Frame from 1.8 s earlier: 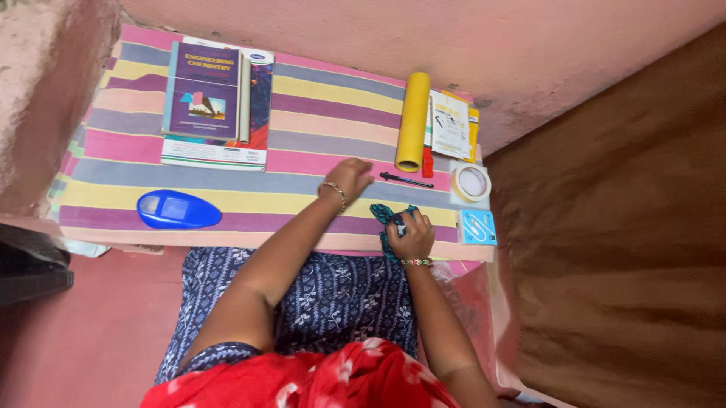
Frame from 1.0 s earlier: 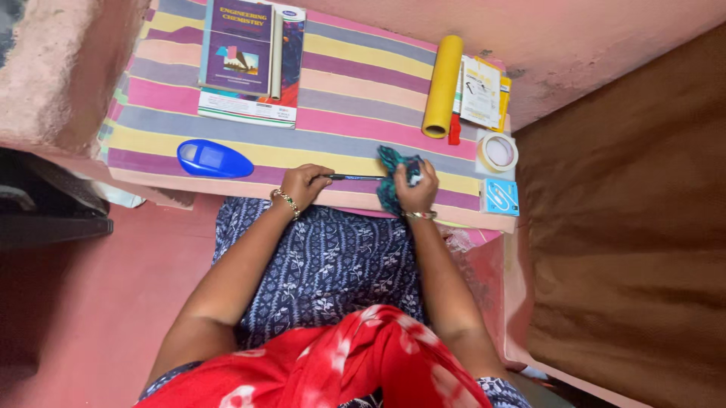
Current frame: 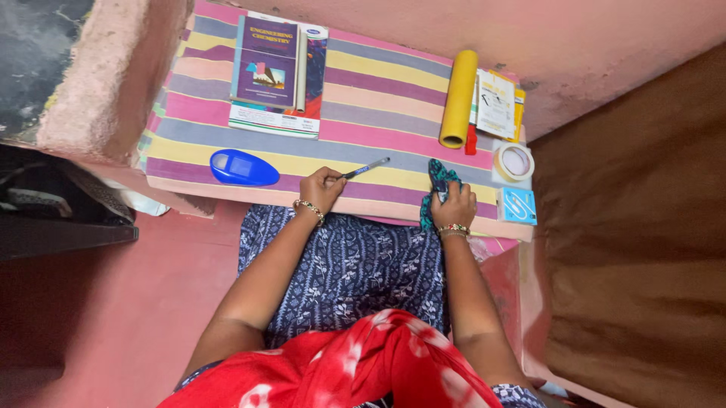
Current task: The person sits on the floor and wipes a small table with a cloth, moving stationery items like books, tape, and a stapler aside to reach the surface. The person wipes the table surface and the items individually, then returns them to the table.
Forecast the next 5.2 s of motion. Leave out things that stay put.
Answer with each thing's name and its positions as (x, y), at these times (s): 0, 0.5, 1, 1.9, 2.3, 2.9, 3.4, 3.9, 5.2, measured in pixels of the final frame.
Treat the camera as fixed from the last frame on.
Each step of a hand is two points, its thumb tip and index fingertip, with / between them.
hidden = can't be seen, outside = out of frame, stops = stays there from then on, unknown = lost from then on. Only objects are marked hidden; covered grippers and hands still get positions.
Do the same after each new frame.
black pen: (363, 170) (310, 88) stops
teal patterned cloth: (439, 190) (439, 191) (437, 193) (432, 194) (437, 194) (440, 198) (403, 189) (388, 184) (377, 179)
yellow roll: (458, 99) (458, 99) (458, 99) (458, 99) (460, 100) (382, 180) (374, 190) (377, 189) (380, 182)
left hand: (343, 180)/(338, 177) (312, 118)/(308, 119) (327, 138)/(313, 125) (360, 142)/(346, 127) (442, 145)/(434, 132) (326, 187)/(332, 173) (327, 200)/(334, 181) (324, 201)/(334, 185) (322, 196)/(331, 182)
right hand: (436, 194)/(448, 184) (437, 197)/(449, 188) (435, 198)/(447, 190) (431, 197)/(442, 190) (429, 199)/(442, 192) (447, 198)/(455, 184) (364, 193)/(362, 171) (384, 165)/(379, 145) (386, 200)/(380, 164)

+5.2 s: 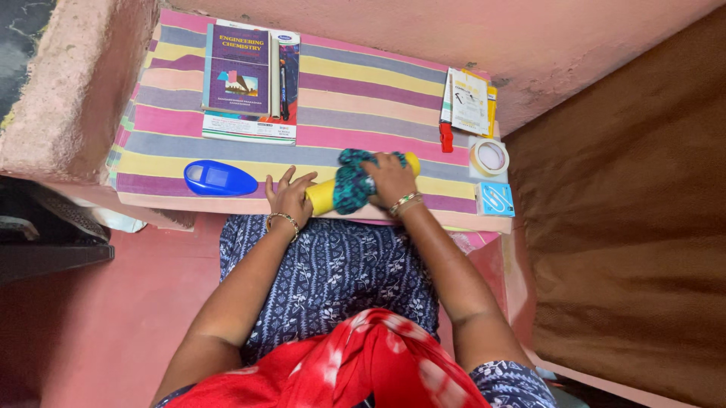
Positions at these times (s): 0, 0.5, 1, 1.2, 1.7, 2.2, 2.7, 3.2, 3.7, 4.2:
teal patterned cloth: (361, 179) (335, 192) (405, 172) (414, 180) (358, 200) (384, 200) (417, 177) (360, 187) (379, 183) (431, 179)
yellow roll: (363, 182) (366, 183) (367, 188) (371, 191) (371, 204) (372, 207) (370, 186) (368, 191) (368, 189) (364, 177)
right hand: (370, 199)/(362, 164) (326, 212)/(317, 185) (402, 197)/(389, 164) (413, 195)/(405, 169) (344, 201)/(344, 193) (372, 225)/(372, 193) (409, 193)/(409, 167) (345, 190)/(343, 181) (367, 202)/(366, 177) (416, 190)/(429, 177)

